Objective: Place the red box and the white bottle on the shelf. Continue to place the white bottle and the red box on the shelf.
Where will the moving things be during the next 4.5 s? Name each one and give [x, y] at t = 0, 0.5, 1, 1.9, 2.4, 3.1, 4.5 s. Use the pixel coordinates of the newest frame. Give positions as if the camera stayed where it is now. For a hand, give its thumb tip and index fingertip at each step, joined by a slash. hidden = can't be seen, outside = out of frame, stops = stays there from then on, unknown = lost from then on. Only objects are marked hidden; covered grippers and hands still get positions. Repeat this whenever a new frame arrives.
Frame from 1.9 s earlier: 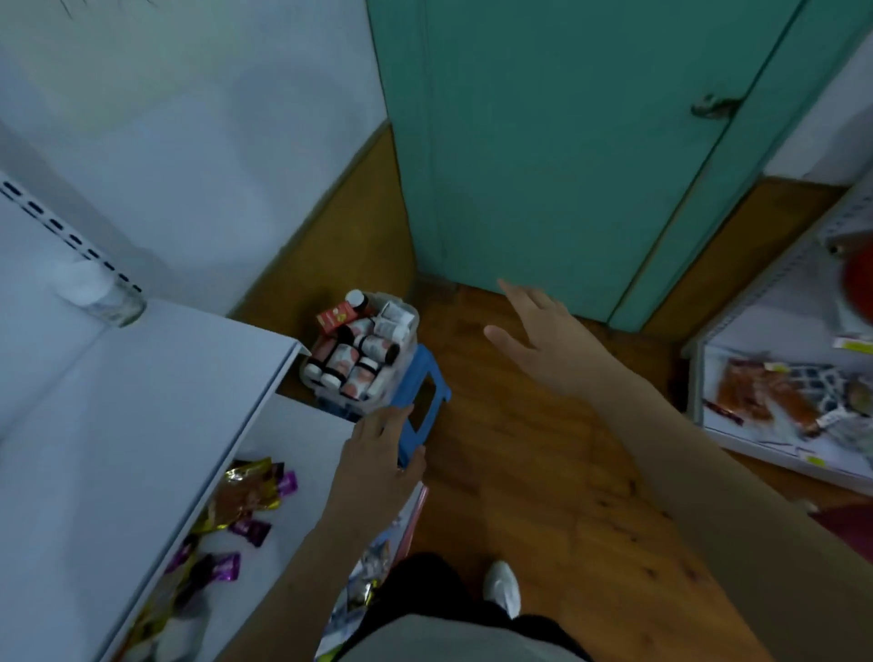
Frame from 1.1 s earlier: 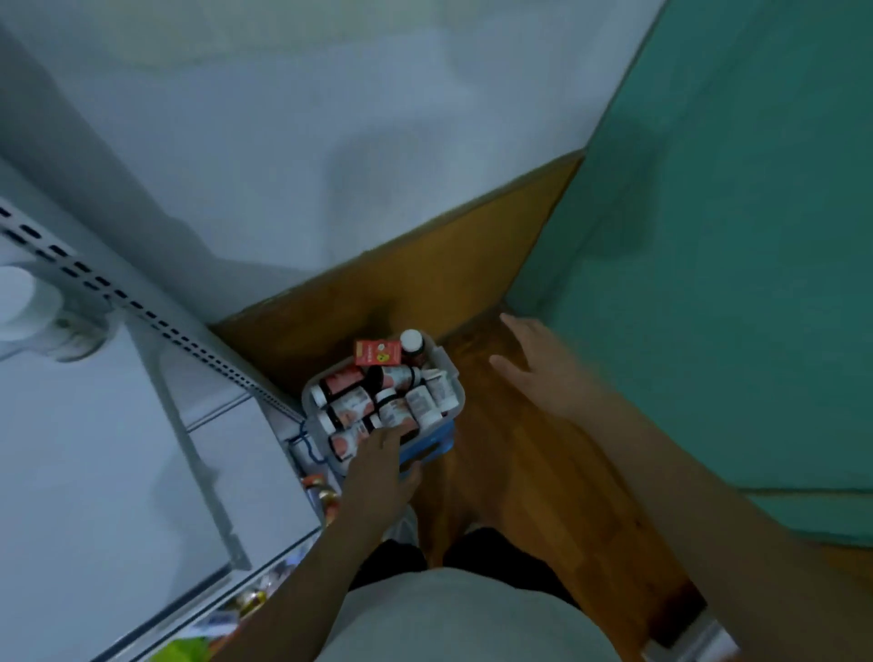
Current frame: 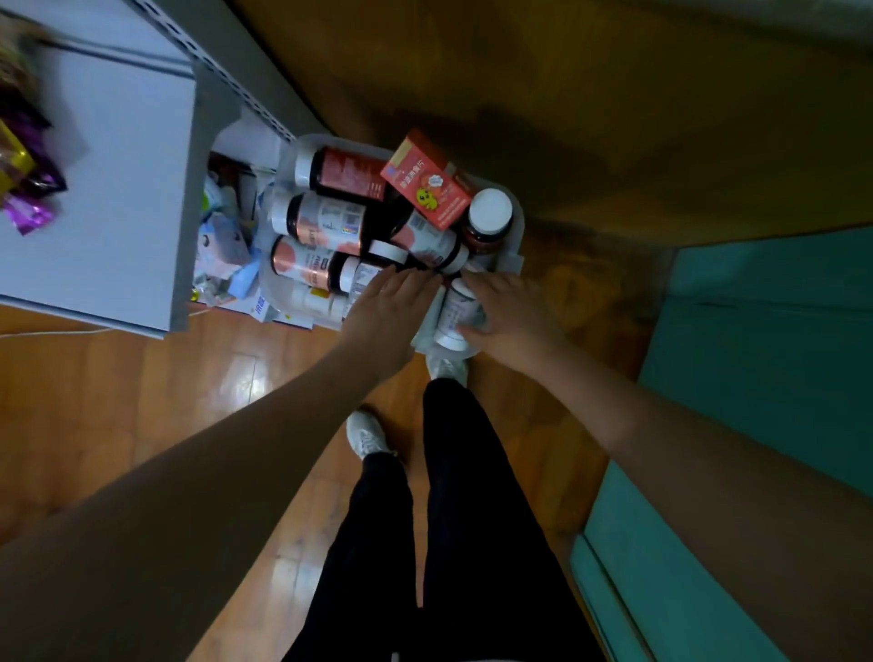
white plastic bottle: [428, 319] [381, 330] outside hidden hidden hidden hidden
white plastic bottle: [458, 314] [458, 312] [29, 555] hidden hidden hidden hidden
left hand: [414, 338]/[434, 269] [409, 371]/[361, 283] outside unknown
right hand: [454, 323]/[464, 267] [453, 328]/[479, 289] outside/[56, 524] unknown

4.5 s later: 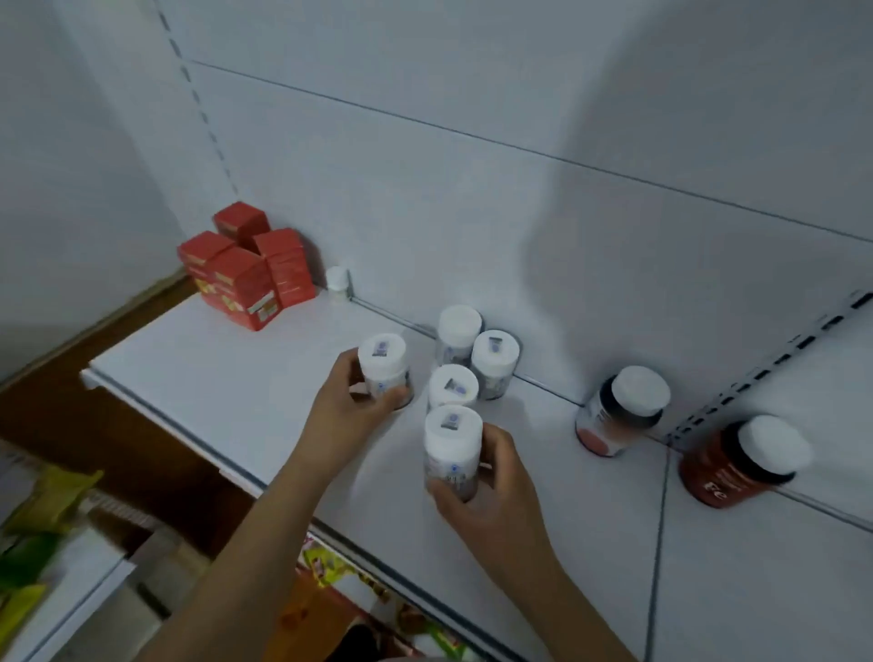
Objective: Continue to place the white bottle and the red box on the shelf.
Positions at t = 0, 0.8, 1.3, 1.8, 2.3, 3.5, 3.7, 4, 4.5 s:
white plastic bottle: [386, 369] [422, 361] [422, 361] hidden hidden hidden hidden hidden hidden
white plastic bottle: [453, 450] [422, 426] stops
left hand: [407, 394]/[383, 355] [393, 407]/[396, 372] outside outside unknown
right hand: [432, 480]/[461, 427] [420, 475]/[454, 445] outside unknown

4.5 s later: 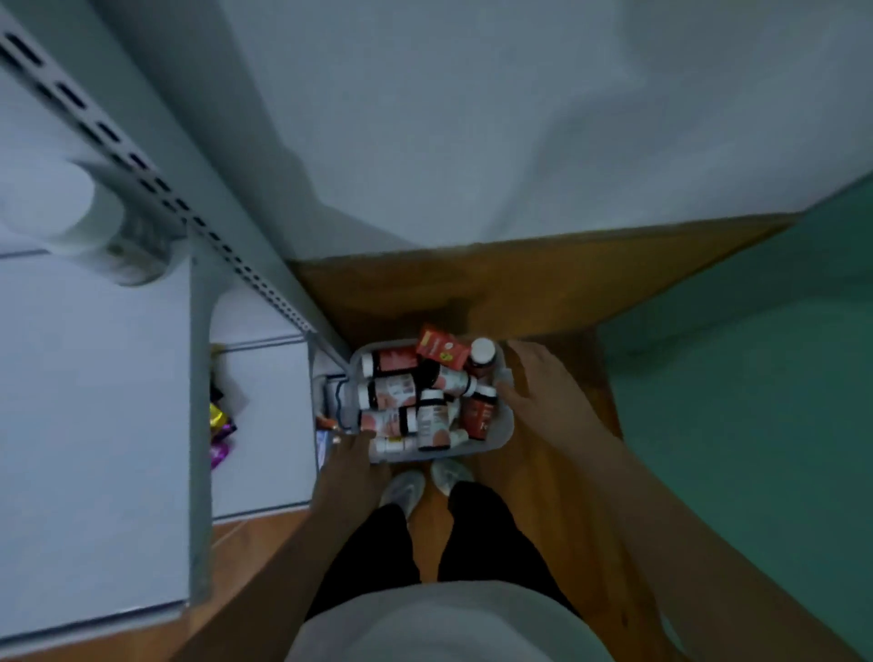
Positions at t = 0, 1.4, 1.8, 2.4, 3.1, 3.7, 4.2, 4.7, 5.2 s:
red box: [443, 347] [440, 345] [433, 386] outside hidden hidden hidden hidden hidden
dark bottle with pink label and white cap: [390, 393] [389, 408] [382, 479] outside hidden hidden hidden hidden hidden
left hand: [387, 465]/[371, 441] [401, 427]/[371, 403] [403, 488]/[368, 487] outside unknown
right hand: [494, 377]/[508, 341] [443, 365]/[454, 345] [434, 406]/[441, 383] outside unknown

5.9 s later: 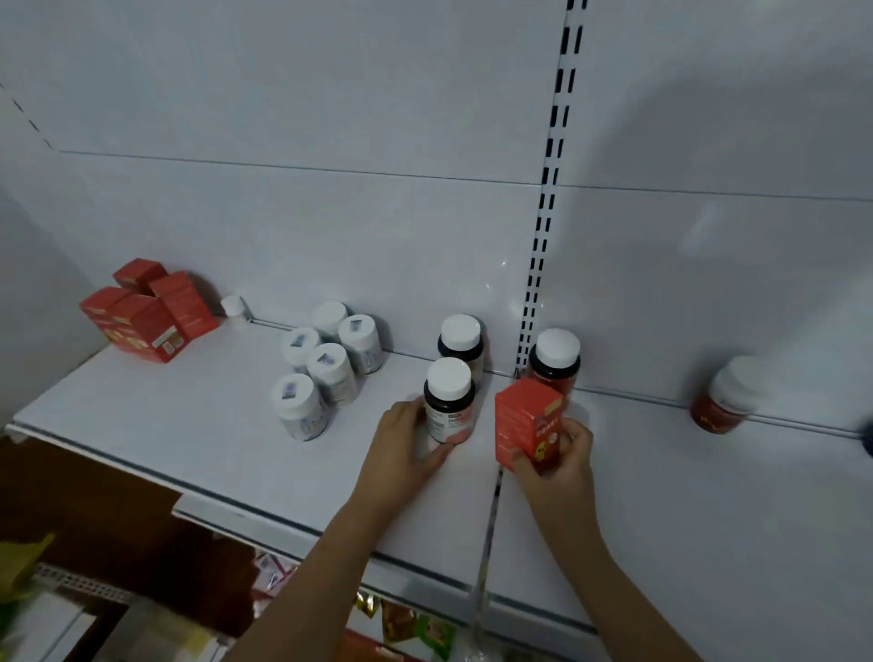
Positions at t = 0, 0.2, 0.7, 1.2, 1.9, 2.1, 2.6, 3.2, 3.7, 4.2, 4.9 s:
red box: [529, 426] [526, 448] [244, 471] [63, 406] [64, 352] [44, 356] [44, 356] hidden hidden hidden hidden
left hand: [457, 440]/[439, 402] [439, 452]/[426, 416] [251, 544]/[253, 492] [16, 516]/[10, 491] [35, 415]/[38, 392] [37, 420]/[39, 398] [94, 589]/[129, 545] outside outside unknown
right hand: [509, 454]/[544, 421] [509, 470]/[539, 439] [264, 491]/[296, 441] [68, 435]/[104, 389] [61, 381]/[114, 342] [71, 400]/[123, 350] [81, 506]/[155, 459] outside unknown

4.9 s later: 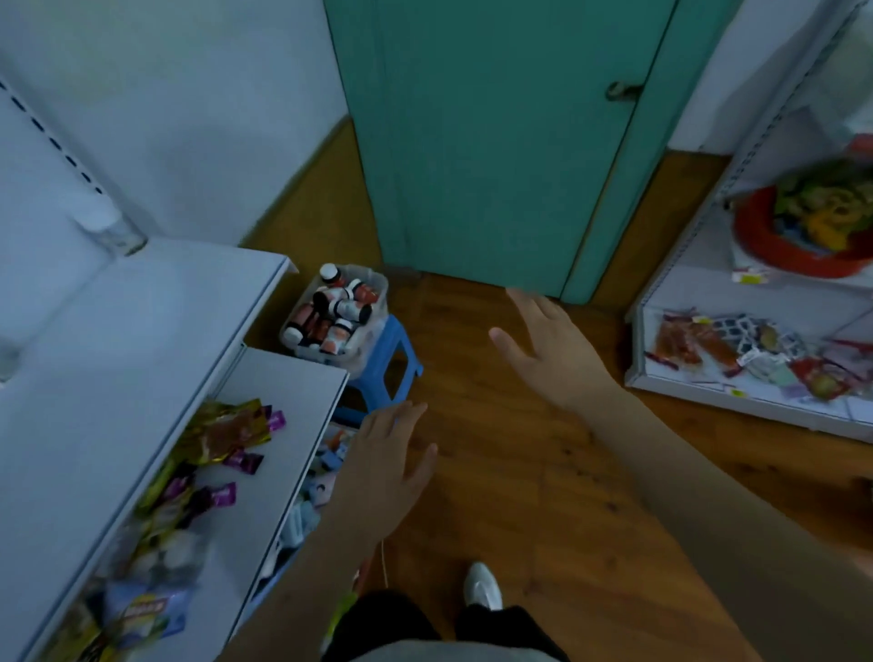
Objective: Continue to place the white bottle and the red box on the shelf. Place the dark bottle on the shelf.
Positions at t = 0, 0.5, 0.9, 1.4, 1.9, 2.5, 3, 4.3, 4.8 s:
dark bottle with pink label and white cap: [337, 336] [337, 336] [337, 336] [337, 336] [337, 336] [337, 330] [337, 330] [437, 391] [349, 617]
dark bottle with pink label and white cap: [331, 299] [331, 299] [331, 299] [331, 299] [331, 299] [327, 304] [324, 296] [375, 338] [161, 573]
left hand: [433, 442]/[420, 405] [417, 297]/[406, 285] [364, 261]/[352, 255] [328, 293]/[315, 308] [337, 320]/[321, 324] [346, 336]/[328, 337] [350, 338]/[328, 338] [428, 375]/[422, 410] [323, 631]/outside
right hand: [493, 327]/[513, 285] [460, 199]/[472, 176] [387, 145]/[391, 126] [329, 227]/[324, 230] [344, 288]/[327, 287] [344, 299]/[329, 295] [338, 298]/[325, 290] [378, 324]/[339, 330] [73, 516]/outside

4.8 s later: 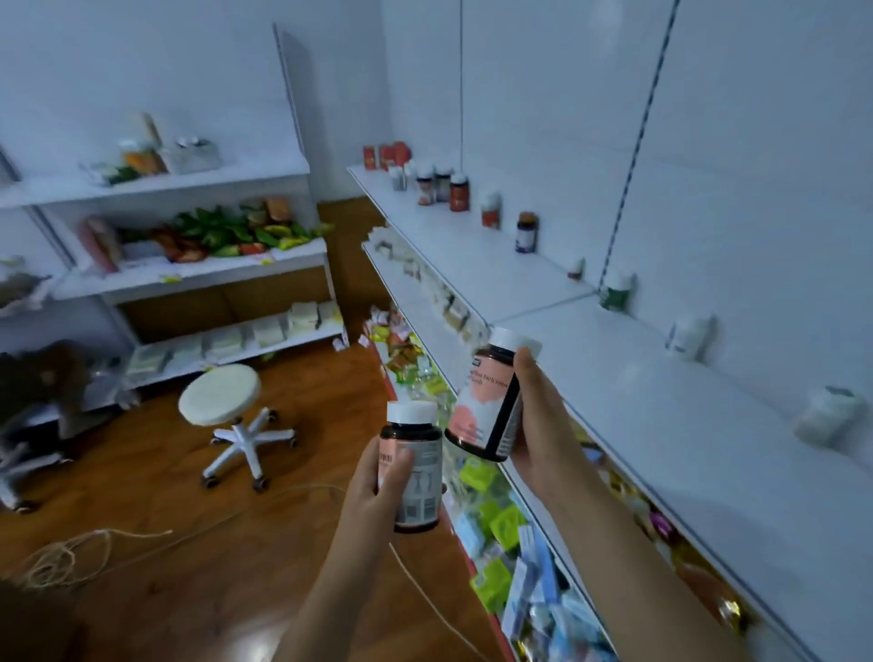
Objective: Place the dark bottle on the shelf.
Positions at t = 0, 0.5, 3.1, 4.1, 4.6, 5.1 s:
dark bottle with pink label and white cap: [411, 465] [368, 275] [430, 181] hidden hidden hidden
dark bottle with pink label and white cap: [491, 396] [430, 231] [415, 207] hidden hidden hidden
left hand: [414, 444]/[421, 433] [367, 263]/[370, 261] [420, 191]/[422, 185] [362, 231]/[370, 233] [321, 308]/[331, 318] [413, 374]/[438, 389]
right hand: [509, 356]/[478, 357] [435, 193]/[421, 210] [396, 206]/[419, 216] [375, 219]/[389, 222] [306, 289]/[313, 309] [422, 360]/[438, 402]

